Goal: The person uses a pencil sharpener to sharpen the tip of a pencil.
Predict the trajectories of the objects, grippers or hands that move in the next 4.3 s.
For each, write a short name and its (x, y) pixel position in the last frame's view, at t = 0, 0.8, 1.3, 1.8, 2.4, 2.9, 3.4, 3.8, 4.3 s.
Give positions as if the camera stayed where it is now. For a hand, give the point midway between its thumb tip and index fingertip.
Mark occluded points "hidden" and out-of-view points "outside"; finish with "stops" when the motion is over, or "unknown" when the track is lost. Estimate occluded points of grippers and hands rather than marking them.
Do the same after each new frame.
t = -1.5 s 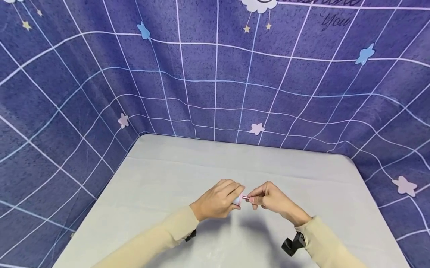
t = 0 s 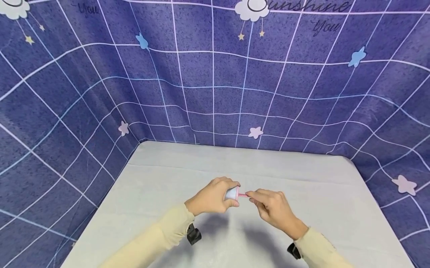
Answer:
light blue and pink pencil sharpener: (231, 194) (232, 202) (227, 193) (233, 200) (234, 200) (229, 190) (233, 193) (237, 204) (239, 204)
red striped pencil: (249, 196) (251, 201) (247, 198) (252, 200) (250, 200) (247, 194) (249, 197) (253, 205) (255, 204)
left hand: (235, 196) (236, 200) (233, 196) (238, 201) (236, 198) (235, 195) (238, 199) (241, 205) (243, 203)
right hand: (243, 195) (244, 203) (244, 198) (244, 203) (242, 202) (242, 194) (244, 198) (246, 209) (247, 206)

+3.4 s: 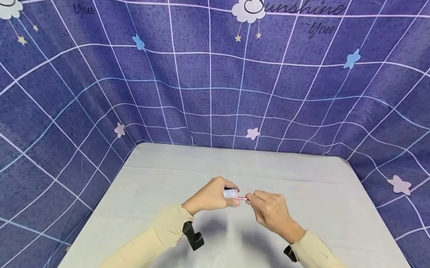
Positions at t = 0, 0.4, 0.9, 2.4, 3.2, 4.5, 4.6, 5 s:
light blue and pink pencil sharpener: (230, 194) (234, 205) (237, 205) (231, 193) (230, 189) (233, 199) (236, 202) (235, 198)
red striped pencil: (247, 199) (250, 207) (253, 205) (250, 196) (249, 191) (249, 199) stops
left hand: (235, 200) (239, 206) (240, 204) (237, 196) (235, 189) (237, 200) (238, 201) (239, 197)
right hand: (242, 200) (244, 210) (244, 207) (242, 197) (241, 193) (241, 201) stops

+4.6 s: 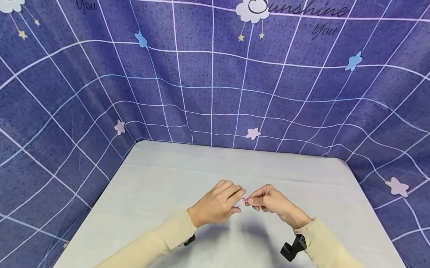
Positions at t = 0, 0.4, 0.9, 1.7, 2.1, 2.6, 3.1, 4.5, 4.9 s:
light blue and pink pencil sharpener: (236, 202) (235, 198) (228, 190) (236, 199) (236, 201) (229, 194) (228, 203) (228, 196) (234, 208)
red striped pencil: (251, 200) (252, 197) (247, 191) (253, 199) (253, 199) (247, 198) (246, 202) (246, 199) (248, 207)
left hand: (238, 200) (239, 197) (232, 189) (238, 199) (238, 201) (235, 200) (232, 204) (233, 201) (237, 203)
right hand: (242, 202) (243, 201) (241, 190) (245, 201) (246, 202) (245, 197) (239, 205) (244, 199) (243, 211)

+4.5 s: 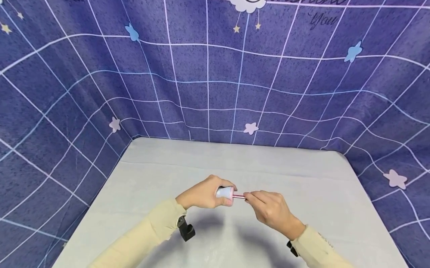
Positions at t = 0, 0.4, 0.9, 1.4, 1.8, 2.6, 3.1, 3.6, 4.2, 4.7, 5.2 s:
light blue and pink pencil sharpener: (225, 194) (232, 205) (228, 193) (225, 186) (228, 191) (229, 193) (224, 184) (226, 189) (231, 197) (224, 183) (230, 187)
red striped pencil: (243, 197) (246, 204) (248, 193) (244, 189) (246, 192) (245, 192) (242, 186) (244, 189) (246, 195) (242, 186) (247, 188)
left hand: (231, 199) (234, 201) (233, 192) (232, 189) (233, 193) (231, 188) (231, 187) (232, 190) (234, 191) (231, 187) (235, 188)
right hand: (241, 197) (241, 208) (241, 195) (243, 186) (239, 191) (237, 194) (240, 184) (238, 188) (238, 197) (238, 185) (240, 188)

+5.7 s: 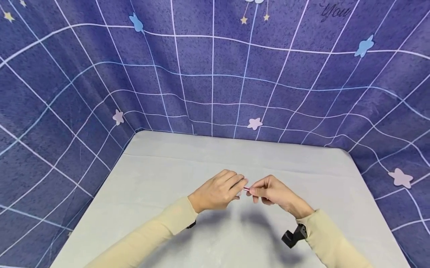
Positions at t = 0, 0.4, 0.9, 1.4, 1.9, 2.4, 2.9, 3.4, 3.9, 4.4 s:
light blue and pink pencil sharpener: (236, 191) (230, 180) (232, 180) (235, 194) (235, 189) (230, 183) (229, 188) (233, 198) (228, 187) (227, 185)
red striped pencil: (251, 191) (247, 180) (248, 183) (251, 193) (252, 190) (248, 185) (247, 191) (247, 198) (246, 188) (245, 189)
left hand: (240, 187) (235, 180) (237, 182) (236, 193) (237, 188) (234, 184) (235, 192) (235, 194) (231, 185) (231, 192)
right hand: (244, 194) (242, 182) (245, 182) (242, 196) (241, 192) (244, 185) (242, 189) (240, 200) (239, 189) (240, 190)

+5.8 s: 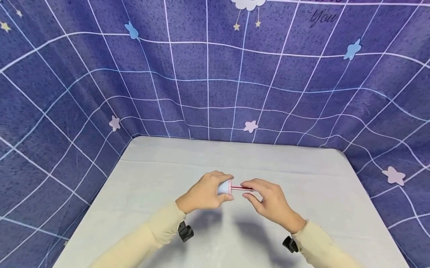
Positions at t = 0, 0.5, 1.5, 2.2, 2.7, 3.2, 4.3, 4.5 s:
light blue and pink pencil sharpener: (224, 187) (227, 194) (224, 187) (226, 191) (233, 204) (227, 191) (228, 197) (233, 204)
red striped pencil: (243, 188) (244, 195) (243, 188) (243, 192) (246, 203) (246, 190) (246, 196) (247, 204)
left hand: (230, 188) (233, 196) (230, 186) (232, 192) (235, 200) (231, 189) (233, 198) (236, 199)
right hand: (237, 190) (238, 195) (236, 188) (238, 190) (240, 206) (238, 189) (237, 199) (240, 206)

